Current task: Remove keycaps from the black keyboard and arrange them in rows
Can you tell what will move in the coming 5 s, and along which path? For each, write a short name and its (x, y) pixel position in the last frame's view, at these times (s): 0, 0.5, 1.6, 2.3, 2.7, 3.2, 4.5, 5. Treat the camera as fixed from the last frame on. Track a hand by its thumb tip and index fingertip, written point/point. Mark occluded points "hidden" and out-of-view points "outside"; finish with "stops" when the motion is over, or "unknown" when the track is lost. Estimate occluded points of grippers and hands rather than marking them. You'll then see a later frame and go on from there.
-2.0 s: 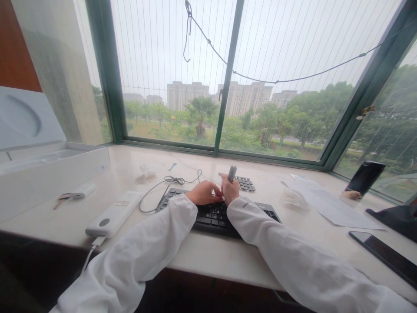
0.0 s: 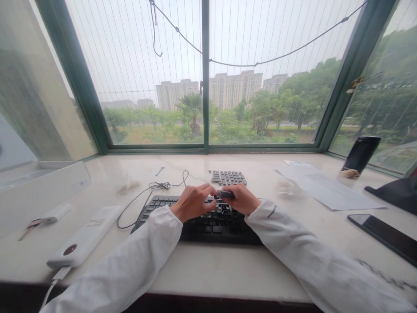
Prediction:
small black keycap: (213, 197) (210, 189) hidden (207, 172) stops
left hand: (214, 200)/(214, 195) (210, 190)/(209, 189) (205, 171)/(204, 170) (205, 172)/(204, 172) (205, 172)/(204, 171) (206, 172)/(205, 171) (208, 199)/(205, 198) (204, 199)/(205, 202)
right hand: (223, 198)/(222, 201) (229, 199)/(225, 198) (235, 196)/(233, 195) (234, 197)/(232, 195) (234, 197)/(232, 195) (234, 197)/(232, 195) (236, 189)/(233, 188) (234, 190)/(232, 191)

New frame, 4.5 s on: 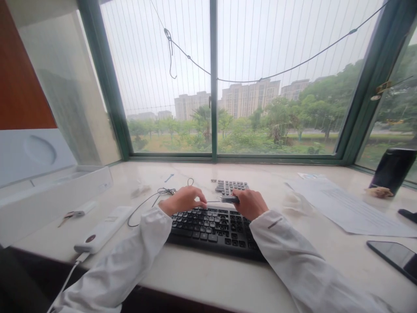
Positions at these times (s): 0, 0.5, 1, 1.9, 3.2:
gray-handled keycap puller: (229, 200) (228, 202) (224, 175) (229, 187) hidden
right hand: (237, 199)/(235, 199) (235, 200)/(234, 201) (212, 174)/(214, 186) (218, 182)/(220, 190) unknown

